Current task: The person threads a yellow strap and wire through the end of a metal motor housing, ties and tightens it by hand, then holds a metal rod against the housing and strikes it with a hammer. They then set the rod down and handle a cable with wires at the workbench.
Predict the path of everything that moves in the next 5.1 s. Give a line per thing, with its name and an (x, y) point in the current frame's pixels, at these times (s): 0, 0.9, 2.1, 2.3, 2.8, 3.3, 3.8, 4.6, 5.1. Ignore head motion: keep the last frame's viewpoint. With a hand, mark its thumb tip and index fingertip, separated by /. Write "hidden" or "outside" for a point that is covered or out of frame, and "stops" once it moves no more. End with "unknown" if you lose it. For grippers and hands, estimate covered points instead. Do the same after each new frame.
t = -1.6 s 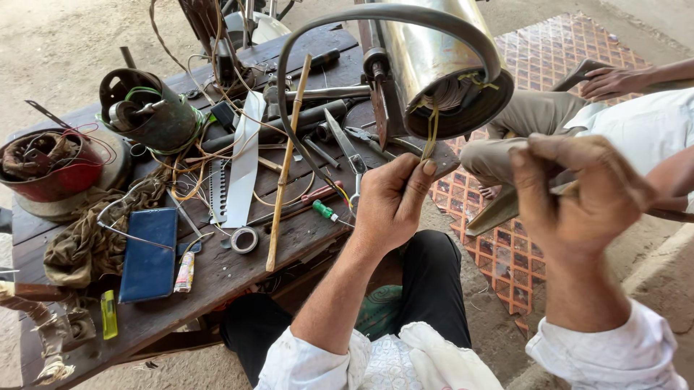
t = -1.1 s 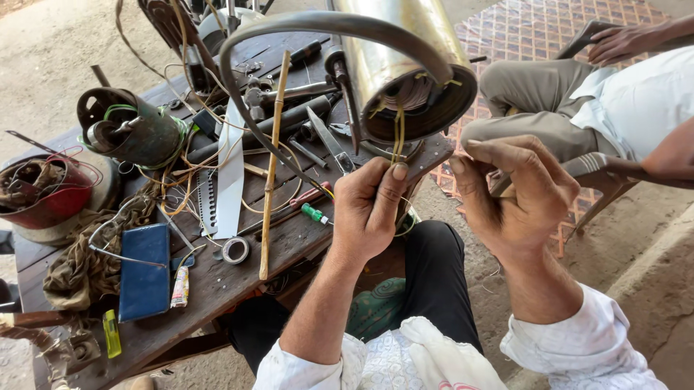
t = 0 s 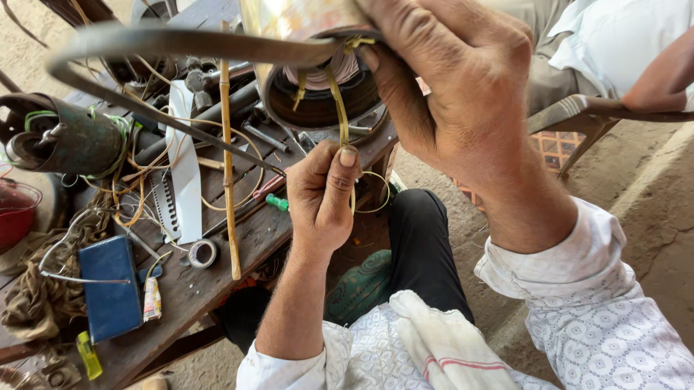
yellow strap: (344, 132) (367, 151) (362, 141) (356, 138) (329, 129) (332, 123) (345, 126) (354, 139) (357, 111)
left hand: (348, 154)/(355, 175) (373, 169)/(381, 187) (364, 165)/(375, 184) (358, 162)/(370, 182) (326, 155)/(340, 169) (332, 147)/(346, 163) (347, 152)/(364, 152) (335, 169)/(346, 163) (343, 134)/(350, 167)
right hand: (391, 54)/outside (402, 196)/(402, 175) outside outside/(318, 387) (366, 211)/(368, 199) (369, 179)/(373, 165) (360, 153)/(367, 138) (368, 201)/(357, 184) (427, 160)/(396, 170)

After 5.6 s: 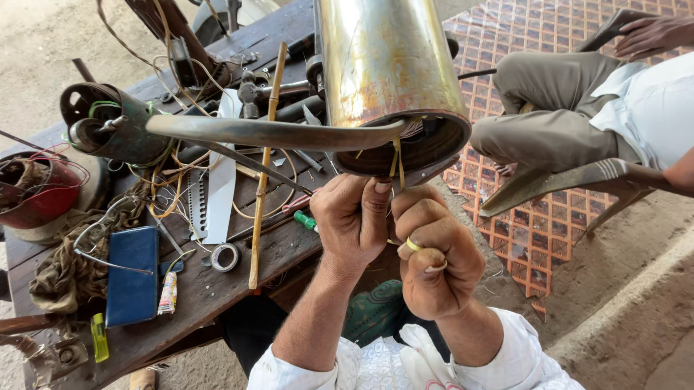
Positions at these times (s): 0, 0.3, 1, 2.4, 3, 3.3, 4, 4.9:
yellow strap: (398, 171) (387, 181) (393, 284) (393, 265) (408, 255) (411, 259) (404, 239) (422, 247)
left hand: (382, 175)/(382, 187) (372, 178)/(371, 195) (370, 285)/(371, 304) (397, 360)/(386, 360) (381, 282)/(385, 270) (380, 329)/(395, 307) (423, 279)/(409, 263) (411, 284)/(416, 267)
right hand: (423, 254)/(409, 249) (410, 265)/(396, 259) outside/(445, 369) (404, 283)/(385, 268) (410, 275)/(398, 278) (425, 276)/(403, 274) (410, 290)/(399, 278) (436, 272)/(419, 282)

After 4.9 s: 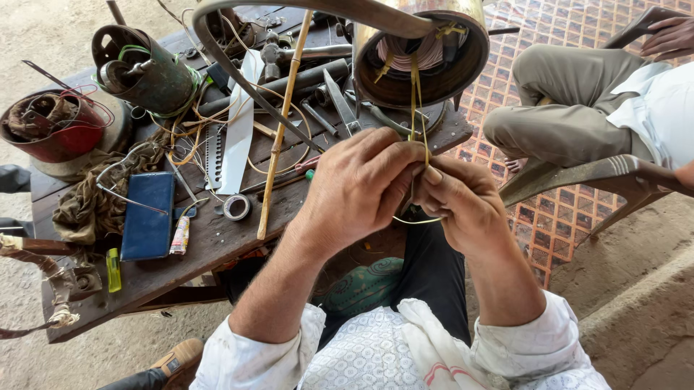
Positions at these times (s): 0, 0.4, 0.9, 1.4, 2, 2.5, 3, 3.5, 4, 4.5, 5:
yellow strap: (423, 141) (429, 136) (403, 156) (405, 123) (410, 101) (435, 109) (421, 109) (387, 114) (373, 110) (379, 84) (385, 92)
left hand: (410, 169)/(416, 150) (354, 112)/(349, 101) (380, 202)/(392, 181) (414, 222)/(413, 202) (388, 137)/(393, 133) (429, 151)/(425, 154) (430, 210)/(423, 204) (424, 204)/(416, 185) (391, 185)/(383, 180) (374, 144)/(387, 159) (334, 124)/(368, 152)
right hand: (434, 170)/(417, 184) (431, 176)/(435, 145) (393, 199)/(385, 192) (454, 162)/(425, 153) (452, 170)/(431, 161) (503, 177)/(476, 176) (445, 132)/(430, 115) (425, 117)/(391, 83) (402, 71)/(398, 80) (406, 36)/(395, 40) (418, 32)/(411, 40)

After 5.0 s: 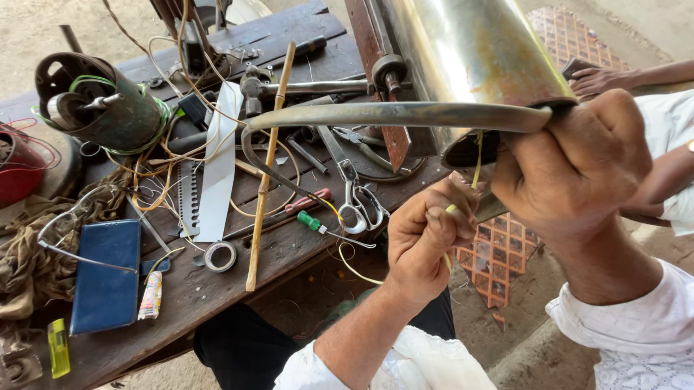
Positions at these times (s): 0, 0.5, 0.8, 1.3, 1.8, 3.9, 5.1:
yellow strap: (476, 175) (445, 162) (437, 156) (445, 149) (449, 158) (390, 184) (390, 184)
thick grey cable with wires: (276, 118) (276, 118) (276, 118) (276, 118) (276, 118) (457, 138) (322, 146)
left hand: (440, 217)/(461, 239) (480, 253)/(480, 262) (510, 283)/(500, 285) (531, 270)/(517, 277) (516, 265)/(494, 266) (633, 218)/(606, 212) (491, 278)/(492, 286)
right hand: (519, 120)/(516, 128) (528, 167)/(542, 172) (519, 208)/(531, 206) (502, 203)/(522, 132) (506, 165)/(502, 129) (573, 151)/(640, 114) (668, 223)/outside

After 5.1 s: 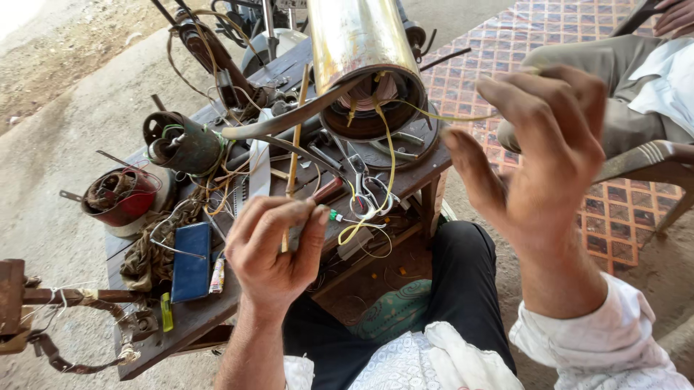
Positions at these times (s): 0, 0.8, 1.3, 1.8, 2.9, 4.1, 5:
yellow strap: (390, 152) (390, 152) (390, 152) (390, 152) (390, 152) (416, 148) (398, 133)
left hand: (321, 206)/(309, 208) (285, 258)/(279, 259) (285, 276)/(280, 275) (294, 271)/(289, 271) (322, 243)/(310, 244) (355, 208)/(350, 196) (397, 237)/(386, 217)
right hand: (449, 138)/(487, 99) (332, 274)/(332, 270) unknown

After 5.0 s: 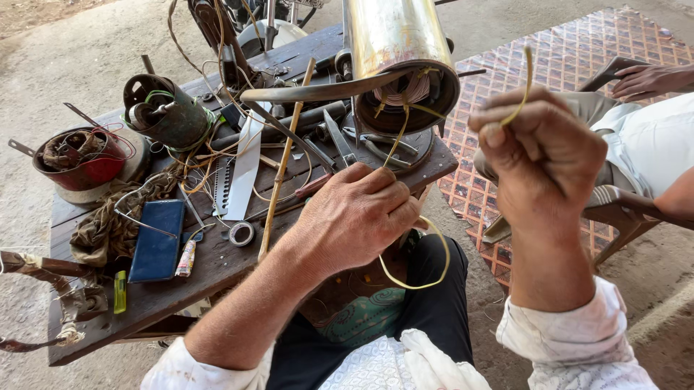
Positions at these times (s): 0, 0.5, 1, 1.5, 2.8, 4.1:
yellow strap: (397, 143) (418, 127) (413, 129) (413, 131) (440, 133) (438, 108)
left hand: (416, 233)/(406, 212) (421, 184)/(423, 142) (383, 176)/(372, 148) (387, 189)/(380, 201) (411, 155)/(435, 164) (403, 170)/(391, 162)
right hand: (484, 131)/(484, 124) (432, 202)/(442, 189) (461, 182)/(469, 168) (459, 201)/(459, 184) (407, 196)/(401, 178) (626, 154)/(595, 170)

